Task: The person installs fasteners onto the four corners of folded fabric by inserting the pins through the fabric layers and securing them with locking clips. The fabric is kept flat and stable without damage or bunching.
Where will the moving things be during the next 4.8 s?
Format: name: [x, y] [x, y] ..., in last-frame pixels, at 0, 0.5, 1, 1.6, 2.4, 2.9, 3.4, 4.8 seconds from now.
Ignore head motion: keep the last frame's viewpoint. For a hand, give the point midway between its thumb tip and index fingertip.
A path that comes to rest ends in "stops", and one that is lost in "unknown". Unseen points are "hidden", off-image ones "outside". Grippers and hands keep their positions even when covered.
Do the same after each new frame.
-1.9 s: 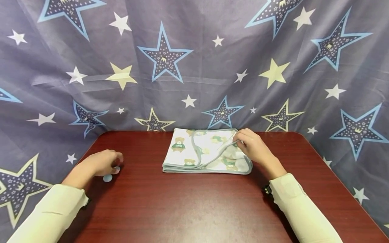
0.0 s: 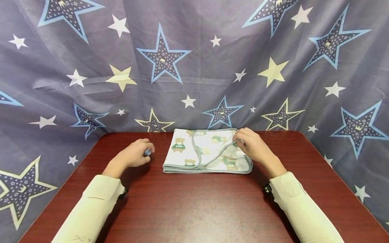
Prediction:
light blue locking clip: [148, 153] [174, 144] [204, 138] [219, 133] [226, 134] [227, 134] [227, 136] [232, 141]
left hand: [147, 154] [172, 146] [201, 139] [217, 132] [223, 133] [223, 133] [223, 135] [227, 145]

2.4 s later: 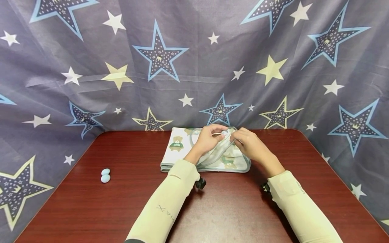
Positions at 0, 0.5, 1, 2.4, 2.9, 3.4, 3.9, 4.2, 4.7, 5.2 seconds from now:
light blue locking clip: [224, 133] [225, 133] [225, 135] [230, 140] [232, 140] hidden hidden hidden [198, 134] [198, 134]
left hand: [221, 132] [221, 132] [221, 134] [225, 144] [224, 143] [200, 129] [186, 133] [187, 137] [190, 139] [186, 135]
right hand: [228, 141] [227, 142] [227, 142] [228, 140] [230, 140] [241, 141] [255, 153] [262, 157] [265, 162] [263, 164]

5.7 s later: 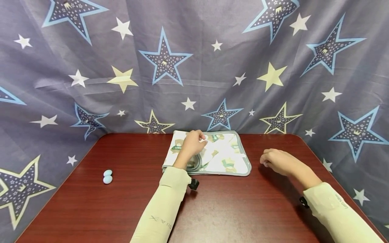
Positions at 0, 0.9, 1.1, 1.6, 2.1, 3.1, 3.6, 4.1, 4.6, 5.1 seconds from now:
small fastener pin: [265, 163] hidden hidden [255, 158] [249, 155] [236, 150] hidden hidden hidden hidden
left hand: [201, 140] [229, 173] [229, 175] [227, 170] [229, 166] [219, 141] [216, 139] [218, 141] stops
right hand: [259, 164] [255, 161] [253, 161] [249, 159] [243, 156] [230, 150] [225, 147] [224, 145] [223, 142] [223, 140]

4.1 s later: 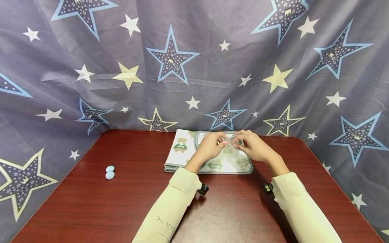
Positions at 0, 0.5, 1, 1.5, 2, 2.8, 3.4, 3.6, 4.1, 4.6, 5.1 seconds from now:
light blue locking clip: [110, 169] [110, 169] [110, 169] [110, 169] [110, 169] [111, 168] [112, 168] [113, 167] [117, 165] [120, 163] [137, 150]
left hand: [222, 140] [224, 141] [224, 141] [224, 146] [196, 150] [138, 158] [114, 163] [114, 165] [117, 165] [119, 163] [134, 150]

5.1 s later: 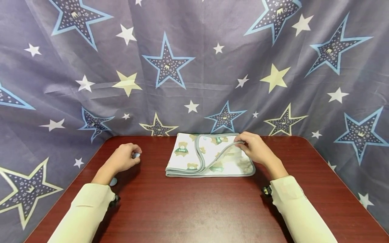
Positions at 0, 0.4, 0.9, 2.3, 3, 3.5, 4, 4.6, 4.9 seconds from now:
light blue locking clip: [137, 155] [153, 149] [180, 142] [226, 137] [228, 138] [229, 139] [230, 141] [231, 144] [232, 144]
left hand: [135, 155] [152, 150] [178, 143] [222, 135] [224, 136] [225, 137] [226, 140] [226, 147] [225, 145]

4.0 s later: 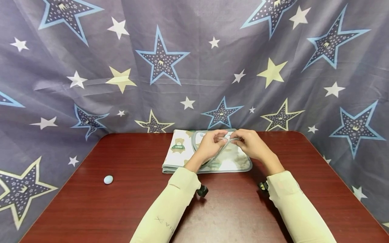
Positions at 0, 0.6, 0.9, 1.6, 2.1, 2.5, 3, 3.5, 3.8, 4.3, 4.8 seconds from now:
light blue locking clip: [227, 138] [227, 141] [229, 141] hidden hidden hidden hidden hidden [201, 137] stops
small fastener pin: hidden hidden hidden [270, 160] [270, 160] [270, 160] [269, 160] [267, 162] [266, 162] [263, 157] [260, 156]
left hand: [222, 136] [222, 143] [222, 141] [199, 132] [189, 134] [188, 136] [189, 136] [194, 136] [214, 150] [225, 175] [223, 172]
right hand: [226, 141] [226, 142] [228, 141] [242, 138] [256, 151] [264, 159] [262, 161] [260, 162] [259, 161] [256, 157] [252, 155]

